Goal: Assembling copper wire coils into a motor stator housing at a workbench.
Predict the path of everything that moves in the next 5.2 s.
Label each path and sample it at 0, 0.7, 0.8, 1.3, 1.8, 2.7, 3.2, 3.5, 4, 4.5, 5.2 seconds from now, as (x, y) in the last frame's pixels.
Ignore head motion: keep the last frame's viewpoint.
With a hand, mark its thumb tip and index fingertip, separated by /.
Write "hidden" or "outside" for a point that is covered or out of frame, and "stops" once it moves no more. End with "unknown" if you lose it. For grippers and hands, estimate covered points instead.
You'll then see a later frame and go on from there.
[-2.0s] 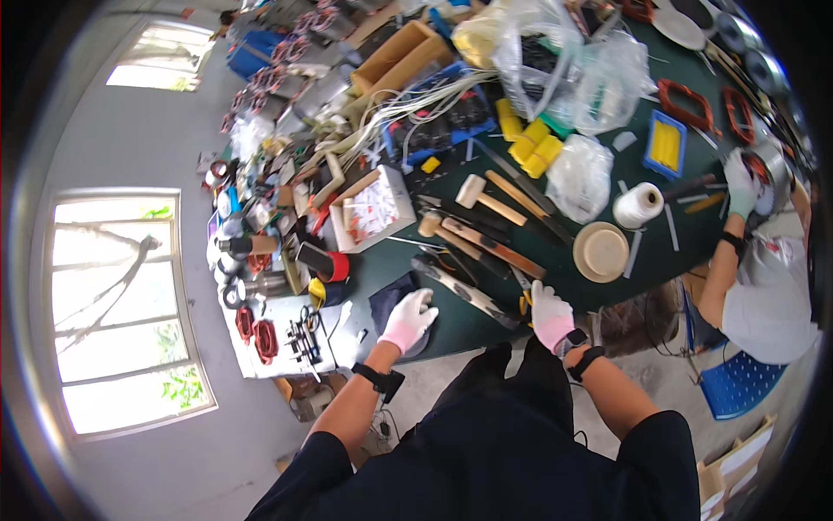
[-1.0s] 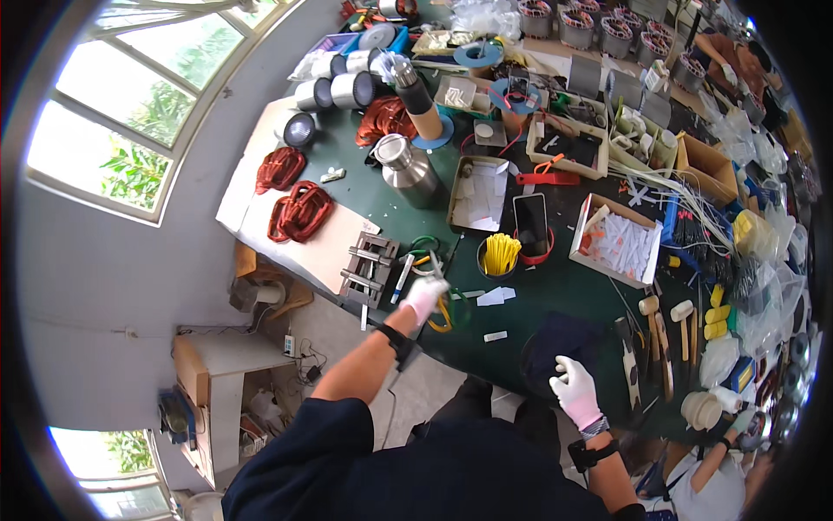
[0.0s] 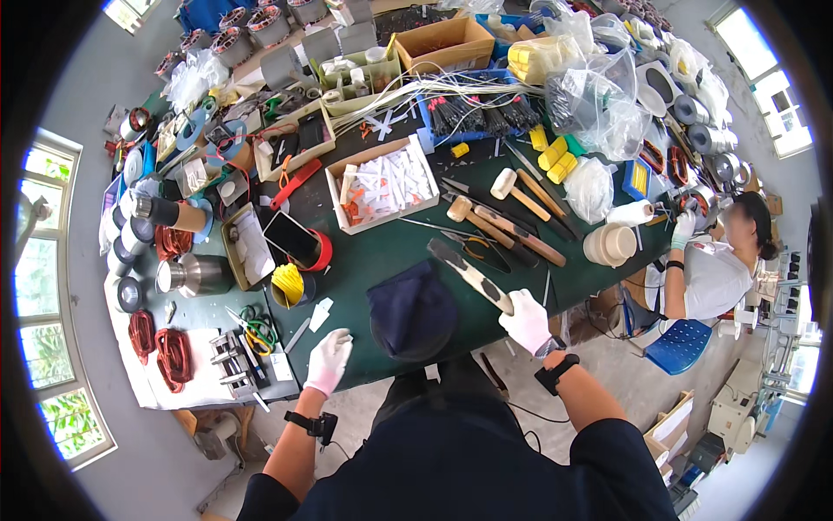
long black and white flat tool: (471, 276) (475, 219) (486, 218) (298, 332) (189, 310) (206, 307) stops
wooden mallet with black grip: (489, 229) (470, 224) (481, 224) (282, 334) (243, 329) (197, 321) stops
stainless steel flask: (195, 275) (195, 275) (195, 275) (195, 275) (195, 275) (196, 265) (191, 242) stops
dark snips with red handles: hidden hidden hidden hidden hidden hidden (500, 254) (510, 242) (505, 237) hidden hidden
left hand: (347, 344)/(346, 332) (369, 342)/(368, 333) (376, 341)/(373, 331) (304, 322)/(308, 321) (205, 306)/(201, 305) (228, 270)/(224, 275) (224, 298)/(224, 293) (290, 331)/(290, 323) (349, 330)/(346, 322) (368, 330)/(358, 321) (330, 314)/(326, 306)
right hand: (506, 313)/(512, 302) (518, 250)/(521, 242) (521, 255)/(524, 243) (345, 363)/(339, 336) (416, 344)/(424, 328) (497, 351)/(504, 340) (497, 278)/(514, 253) (509, 262)/(520, 251) (517, 245)/(527, 222) (472, 254)/(465, 236) (424, 293)/(417, 275)

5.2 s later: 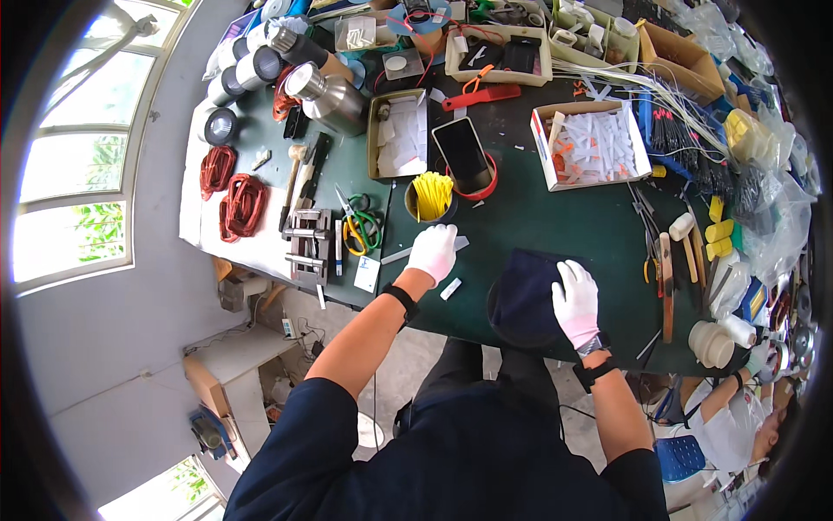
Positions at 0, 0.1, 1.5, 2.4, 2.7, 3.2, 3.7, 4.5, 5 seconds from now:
white insulation paper pieces: (461, 242) (460, 243) (486, 262) (473, 254) (478, 256) hidden hidden hidden hidden
left hand: (450, 247)/(450, 237) (452, 249)/(450, 241) (476, 268)/(486, 243) (456, 260)/(473, 240) (461, 261)/(486, 253) (431, 287)/(445, 271) (405, 324)/(422, 305) (387, 202)/(385, 182) (392, 174)/(381, 168)

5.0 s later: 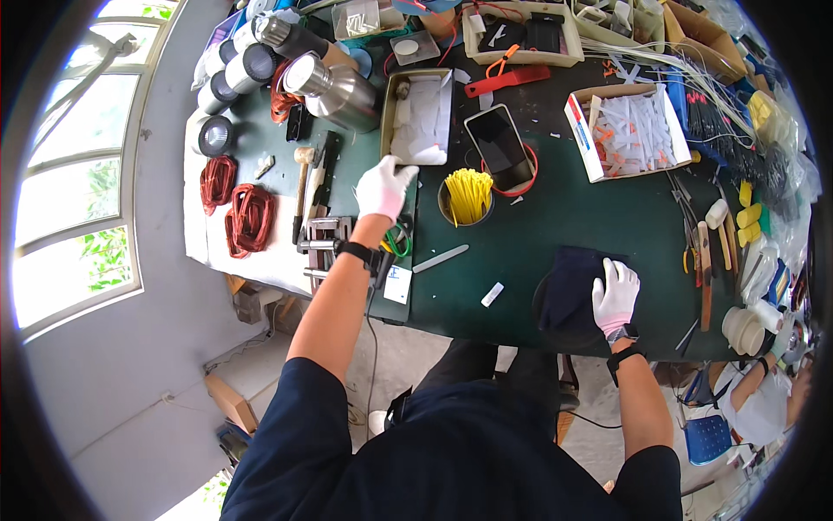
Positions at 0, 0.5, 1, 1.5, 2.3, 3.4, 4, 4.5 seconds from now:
yellow-handled scissors: (375, 234) (375, 234) (375, 234) (351, 191) (360, 197) stops
green-handled scissors: (397, 241) (397, 241) (397, 241) (365, 184) stops
flat grey strip: (440, 258) (448, 254) (392, 227) (393, 231) stops
small white rectangular piece: (492, 294) (492, 294) (492, 294) (492, 294) (489, 286) (396, 170) stops
cup of yellow sleeves: (466, 197) (466, 197) (466, 197) (466, 197) (466, 197) (456, 185) (446, 174) (449, 174)
left hand: (415, 171)/(401, 165) (437, 259)/(432, 251) (396, 237)/(388, 237) (382, 205)/(374, 205) (486, 288)/(477, 286) (441, 215)/(433, 199) (505, 187)/(494, 162) (496, 142)/(478, 114)

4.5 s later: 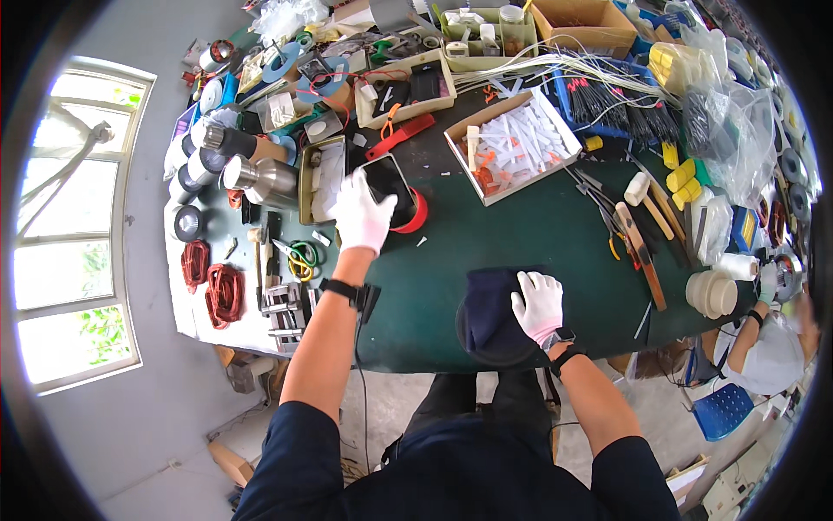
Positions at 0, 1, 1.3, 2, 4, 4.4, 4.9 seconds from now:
navy cloth on round black base: (501, 315) (505, 312) (504, 311) (497, 320) (277, 246) stops
left hand: (389, 196)/(367, 177) (446, 275)/(428, 238) (471, 322)/(451, 301) (480, 302)/(460, 295) (264, 268)/(265, 266) (381, 306)/(377, 299) (434, 314)/(413, 294)
right hand: (515, 295)/(521, 274) (532, 307)/(541, 283) (515, 346)/(511, 318) (522, 342)/(522, 309) (534, 359)/(542, 350) (577, 317)/(582, 302) (531, 197)/(520, 167)

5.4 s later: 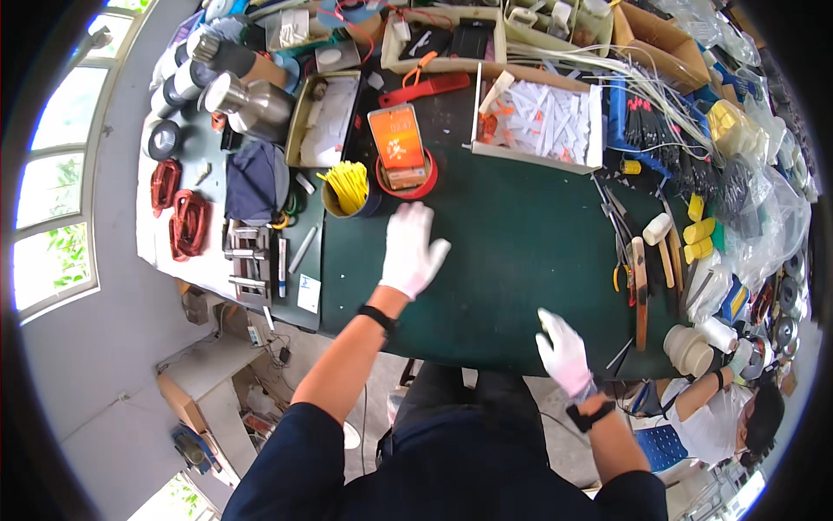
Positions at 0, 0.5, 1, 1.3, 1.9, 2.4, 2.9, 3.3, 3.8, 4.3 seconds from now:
hammer with long brown wooden handle: (640, 292) (640, 292) (640, 292) (640, 292) (646, 287) (677, 284) (679, 294) (680, 303) (682, 313) (682, 313)
metal roller stand: (250, 264) (250, 264) (250, 264) (250, 264) (250, 264) (250, 264) (240, 262) (249, 258) (400, 298) (506, 308)
left hand: (446, 248)/(434, 219) (527, 253)/(523, 233) (506, 270)/(512, 251) (570, 410)/(580, 404) (514, 321)/(521, 308) (428, 266)/(427, 264) (283, 294)/(269, 277) (283, 305)/(276, 284) (414, 349)/(408, 319) (469, 327)/(468, 298)
right hand: (541, 336)/(543, 312) (552, 414)/(552, 402) (592, 387)/(604, 368) (573, 427)/(584, 409) (632, 321)/(649, 306) (660, 303)/(670, 285) (548, 351)/(551, 333) (493, 364)/(497, 347) (505, 381)/(510, 368) (553, 387)/(552, 378)

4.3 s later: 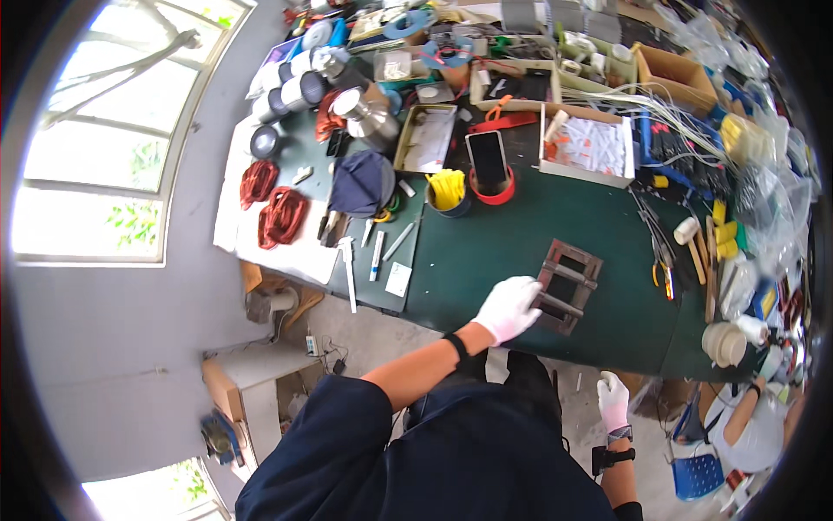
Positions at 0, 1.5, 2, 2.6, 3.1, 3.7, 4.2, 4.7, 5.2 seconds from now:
silver caliper: (349, 270) (346, 250) (346, 263) stops
grey cylindrical stator core: (264, 142) (264, 142) (264, 142) (264, 142) (264, 142) (263, 142) (262, 138) (254, 237) (342, 340)
left hand: (534, 311)/(534, 285) (366, 296)/(360, 269) (336, 304)/(328, 288) (277, 307)/(274, 300) (251, 246)/(250, 243) (256, 229)/(254, 232) (257, 229)/(255, 232) (256, 226)/(255, 227) (248, 263)/(248, 258)
right hand: (602, 382)/(602, 376) (557, 316)/(565, 291) (523, 314)/(529, 290) (349, 282)/(355, 270) (272, 175)/(278, 174) (263, 122)/(279, 130) (267, 116)/(273, 120) (258, 224)/(265, 220) (359, 339)/(358, 330)

